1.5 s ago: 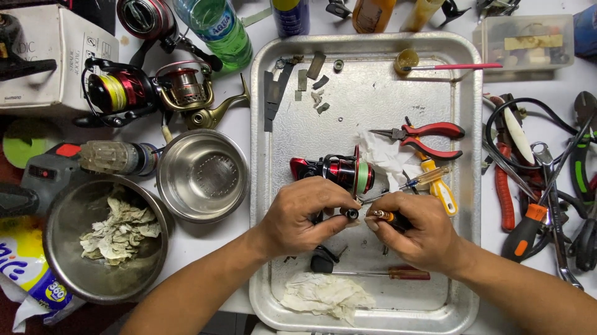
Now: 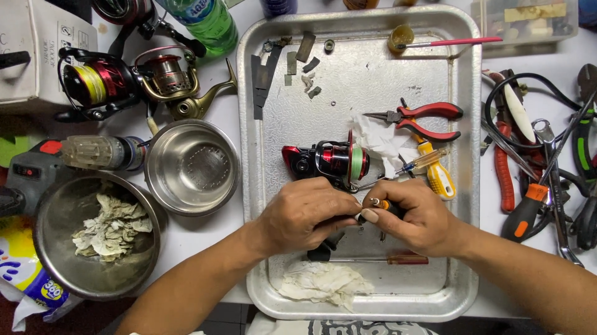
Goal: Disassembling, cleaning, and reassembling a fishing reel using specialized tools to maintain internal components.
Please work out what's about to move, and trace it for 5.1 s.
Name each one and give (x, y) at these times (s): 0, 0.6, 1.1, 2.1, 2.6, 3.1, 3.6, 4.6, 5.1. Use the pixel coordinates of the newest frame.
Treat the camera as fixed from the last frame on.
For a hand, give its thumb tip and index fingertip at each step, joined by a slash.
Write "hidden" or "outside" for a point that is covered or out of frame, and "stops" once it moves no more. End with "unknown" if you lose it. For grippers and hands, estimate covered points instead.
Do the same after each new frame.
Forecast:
small black cylindrical knob part: (359, 218) (358, 212) (354, 211) (355, 204) (355, 210) (347, 208) (350, 210) (352, 216) (353, 216)
left hand: (361, 218)/(363, 211) (355, 211)/(364, 204) (353, 212)/(365, 204) (354, 203)/(361, 198) (354, 209)/(362, 202) (346, 213)/(362, 211) (349, 216)/(363, 213) (349, 223)/(353, 217) (345, 220)/(354, 213)
right hand: (367, 210)/(366, 218) (369, 206)/(366, 212) (369, 221)/(364, 210) (364, 208)/(367, 202) (368, 213)/(365, 207) (381, 211)/(366, 195) (368, 223)/(370, 200) (359, 218)/(378, 199) (360, 218)/(383, 198)

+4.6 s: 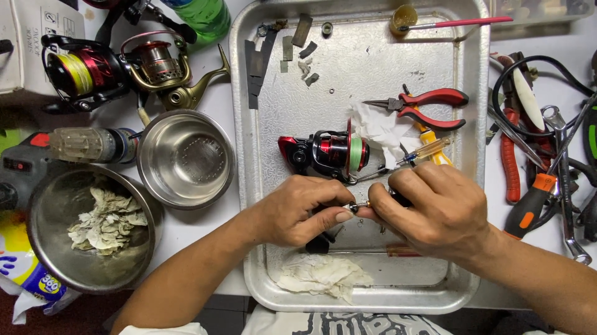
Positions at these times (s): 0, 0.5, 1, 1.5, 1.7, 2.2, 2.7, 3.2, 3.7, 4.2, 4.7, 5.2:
small black cylindrical knob part: (352, 208) (353, 208) (353, 206) (333, 175) (332, 172) (329, 169) (326, 166) (327, 166) (325, 166) (325, 165) (325, 167) (313, 168)
orange and black precision screwdriver: (394, 196) (398, 196) (395, 194) (383, 228) (387, 214) (381, 205) (379, 229) (386, 221) (391, 199) (379, 239) (377, 251) (356, 254)
left hand: (348, 215)/(353, 209) (345, 213)/(354, 205) (347, 212)/(352, 207) (329, 186)/(337, 178) (332, 184)/(334, 172) (330, 179)/(338, 167) (327, 177)/(333, 165) (329, 176)/(335, 165) (329, 177)/(333, 165) (326, 176)/(330, 164) (327, 177)/(331, 165) (314, 182)/(319, 166)
right hand: (359, 210)/(378, 191) (360, 210)/(385, 189) (358, 211)/(382, 190) (380, 226)/(377, 212) (389, 209)/(394, 203) (376, 200)/(362, 176) (386, 233)/(370, 213) (380, 232)/(367, 208) (389, 205)/(374, 184) (384, 234)/(375, 217) (379, 245)/(366, 228) (369, 246)/(360, 239)

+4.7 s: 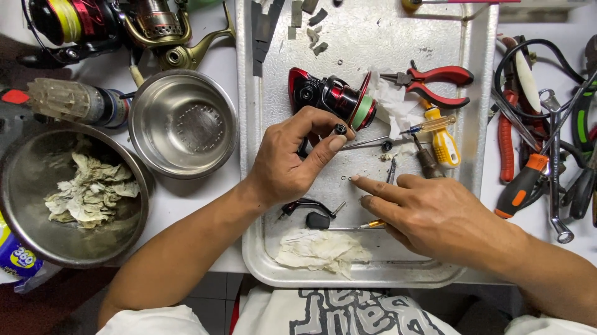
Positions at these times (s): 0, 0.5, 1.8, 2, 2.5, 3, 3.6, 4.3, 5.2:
small black cylindrical knob part: (340, 129) (332, 126) (252, 96) (232, 95) (225, 99) (228, 100) (248, 103) (344, 137) (356, 158)
orange and black precision screwdriver: (381, 223) (359, 227) (311, 161) (290, 167) (293, 184) (295, 206) (292, 215) (397, 189) (406, 165)
left hand: (342, 139)/(346, 129) (333, 140)/(337, 125) (255, 117)/(255, 94) (238, 116)/(236, 96) (229, 121)/(227, 99) (231, 119)/(232, 98) (252, 120)/(255, 100) (346, 152)/(343, 134) (355, 169)/(359, 151)
right hand: (383, 217)/(370, 200) (372, 219)/(363, 211) (317, 166)/(277, 158) (299, 168)/(257, 158) (287, 177)/(277, 179) (296, 191)/(291, 186) (296, 196)/(291, 195) (394, 199)/(375, 173) (394, 175)/(391, 160)

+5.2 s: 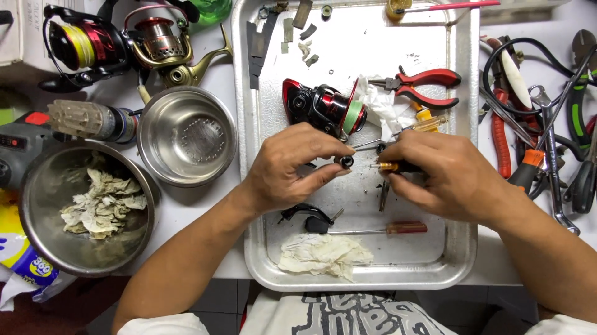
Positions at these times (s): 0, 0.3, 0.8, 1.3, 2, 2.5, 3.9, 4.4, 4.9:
small black cylindrical knob part: (346, 161) (348, 165) (353, 171) (359, 177) (360, 177) (361, 182) (362, 184) (357, 167) (356, 172)
orange and black precision screwdriver: (397, 167) (398, 165) (392, 173) (386, 177) (379, 174) (374, 180) (374, 183) (398, 167) (396, 171)
left hand: (345, 171)/(349, 155) (348, 175)/(354, 160) (351, 180)/(365, 168) (355, 187)/(362, 172) (357, 189)/(358, 175) (359, 191)/(359, 183) (359, 190)/(361, 182) (354, 173)/(368, 169) (353, 180)/(366, 173)
right hand: (386, 176)/(382, 162) (387, 177)/(378, 156) (386, 183)/(375, 164) (374, 185)/(381, 167) (371, 176)/(375, 158) (367, 183)/(383, 170) (368, 186)/(388, 177) (376, 176)/(392, 153) (371, 184)/(388, 155)

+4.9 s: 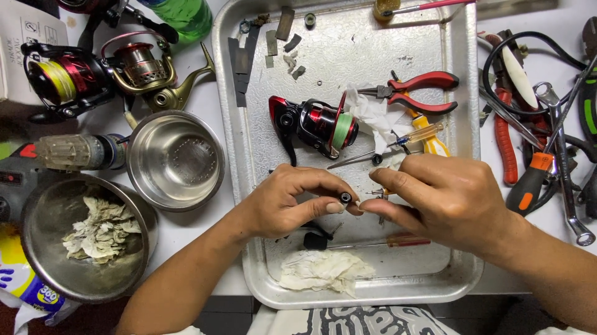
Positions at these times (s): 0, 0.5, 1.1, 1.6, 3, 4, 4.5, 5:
small black cylindrical knob part: (345, 197) (352, 209) (351, 211) (353, 208) (356, 209) (350, 203) (353, 207) (355, 210)
orange and black precision screwdriver: (388, 193) (378, 204) (374, 205) (374, 204) (374, 205) (387, 200) (385, 204) (377, 207)
left hand: (342, 206)/(356, 197) (345, 218)/(352, 203) (349, 225)/(349, 208) (350, 223)/(348, 208) (355, 219)/(349, 211) (345, 212)/(355, 202) (346, 212)/(360, 202) (348, 218)/(360, 205)
right hand: (363, 206)/(380, 176) (358, 217)/(371, 187) (358, 214)/(369, 185) (362, 208)/(373, 186) (364, 210)/(394, 206) (367, 210)/(385, 187) (361, 222)/(382, 188) (358, 217)/(376, 183)

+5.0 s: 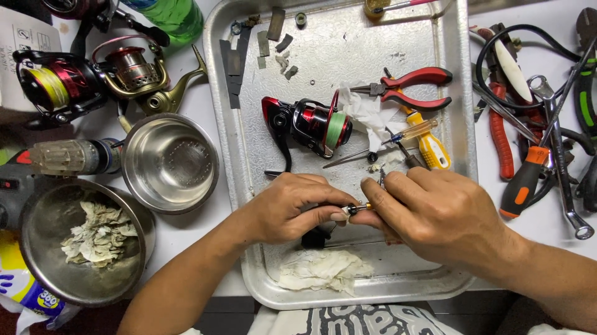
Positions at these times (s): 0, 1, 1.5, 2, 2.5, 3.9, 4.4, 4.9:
small black cylindrical knob part: (350, 209) (348, 211) (342, 207) (344, 219) (347, 217) (310, 176) (325, 203) (329, 206)
orange and black precision screwdriver: (370, 206) (365, 208) (370, 203) (372, 213) (370, 213) (369, 184) stops
black reel handle arm: (321, 231) (321, 231) (321, 231) (321, 231) (321, 231) (283, 232) (396, 181) (367, 160)
left hand: (343, 217)/(355, 204) (340, 214)/(350, 207) (336, 209)/(352, 203) (339, 220)/(354, 213) (343, 221)/(352, 211) (308, 186)/(312, 169) (320, 209)/(324, 193) (327, 215)/(331, 197)
right hand: (353, 216)/(369, 182) (349, 215)/(384, 201) (353, 214)/(360, 179) (353, 221)/(374, 198) (348, 222)/(389, 208) (304, 219)/(307, 221) (417, 183)/(425, 147) (378, 167)/(383, 135)

